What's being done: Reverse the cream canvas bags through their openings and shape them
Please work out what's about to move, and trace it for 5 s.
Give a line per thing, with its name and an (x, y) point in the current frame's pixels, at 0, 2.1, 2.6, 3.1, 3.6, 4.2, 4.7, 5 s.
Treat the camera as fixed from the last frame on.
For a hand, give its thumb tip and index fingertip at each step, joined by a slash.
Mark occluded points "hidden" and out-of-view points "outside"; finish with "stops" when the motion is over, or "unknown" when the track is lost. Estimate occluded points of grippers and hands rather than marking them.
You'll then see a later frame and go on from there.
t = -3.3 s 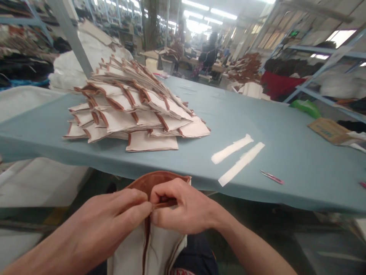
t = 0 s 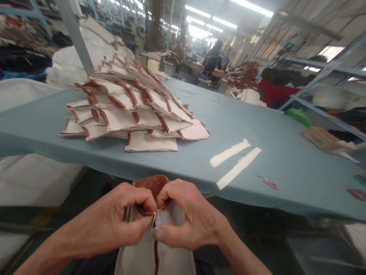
cream canvas bag with brown trim: (154, 241) (150, 245) (159, 237) (162, 239) (159, 243) (151, 238) (161, 230) (166, 227)
left hand: (142, 214)/(147, 226) (139, 206)/(148, 219) (146, 209)/(155, 216) (152, 214)/(142, 229) (145, 218)/(135, 234) (132, 218)/(110, 242) (142, 213)/(147, 212) (148, 202)/(154, 211)
right hand: (149, 235)/(161, 214) (159, 212)/(158, 213) (155, 212)/(161, 209) (165, 217)/(165, 222) (150, 221)/(164, 224) (156, 194)/(168, 205) (163, 224)/(176, 223) (163, 214)/(176, 210)

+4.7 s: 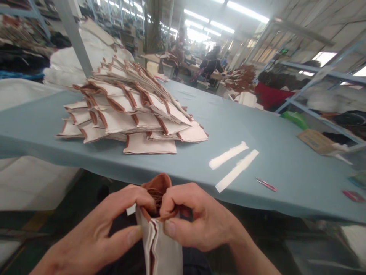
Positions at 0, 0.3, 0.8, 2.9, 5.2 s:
cream canvas bag with brown trim: (160, 237) (165, 235) (163, 243) (152, 223) hidden
left hand: (140, 220)/(145, 218) (147, 208)/(153, 217) (150, 208)/(146, 229) (152, 210)/(139, 230) unknown
right hand: (162, 231)/(175, 230) (162, 220)/(175, 216) (156, 226)/(170, 216) (157, 225)/(162, 214) (222, 161)/(222, 158)

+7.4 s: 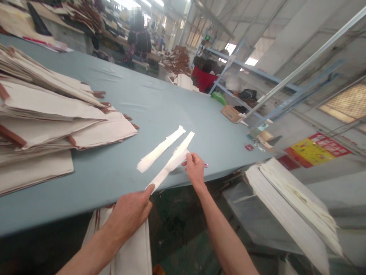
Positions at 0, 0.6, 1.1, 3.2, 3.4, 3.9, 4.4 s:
cream canvas bag with brown trim: (130, 248) (130, 248) (130, 248) hidden outside outside outside
white fabric strip: (176, 158) (189, 143) (206, 119) outside outside hidden outside
right hand: (185, 151)/(184, 159) (204, 124)/(203, 126) (213, 104)/(212, 107) outside outside unknown

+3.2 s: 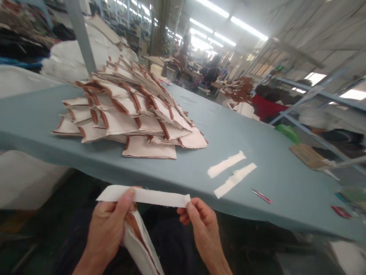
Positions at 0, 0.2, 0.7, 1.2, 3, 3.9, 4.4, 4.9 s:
cream canvas bag with brown trim: hidden (141, 249) (144, 239) (120, 250) (133, 235) (135, 237) (137, 228) (130, 218)
white fabric strip: (146, 196) (151, 206) (147, 213) (146, 236) (157, 226) (159, 224) (163, 222) (159, 229)
right hand: (182, 201)/(177, 215) (179, 217)/(177, 230) (153, 207)/(149, 214) (151, 227)/(146, 245) (151, 221)/(158, 229) (155, 223)/(161, 230) (158, 219)/(164, 226) (160, 217)/(163, 227)

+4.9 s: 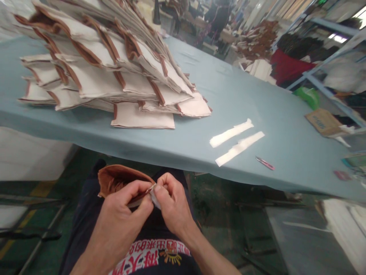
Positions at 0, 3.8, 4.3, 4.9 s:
cream canvas bag with brown trim: (127, 187) (110, 232) (106, 220) (119, 206)
right hand: (154, 186)/(158, 195) (121, 240)/(146, 220) (111, 230)/(132, 221) (133, 230)/(153, 237)

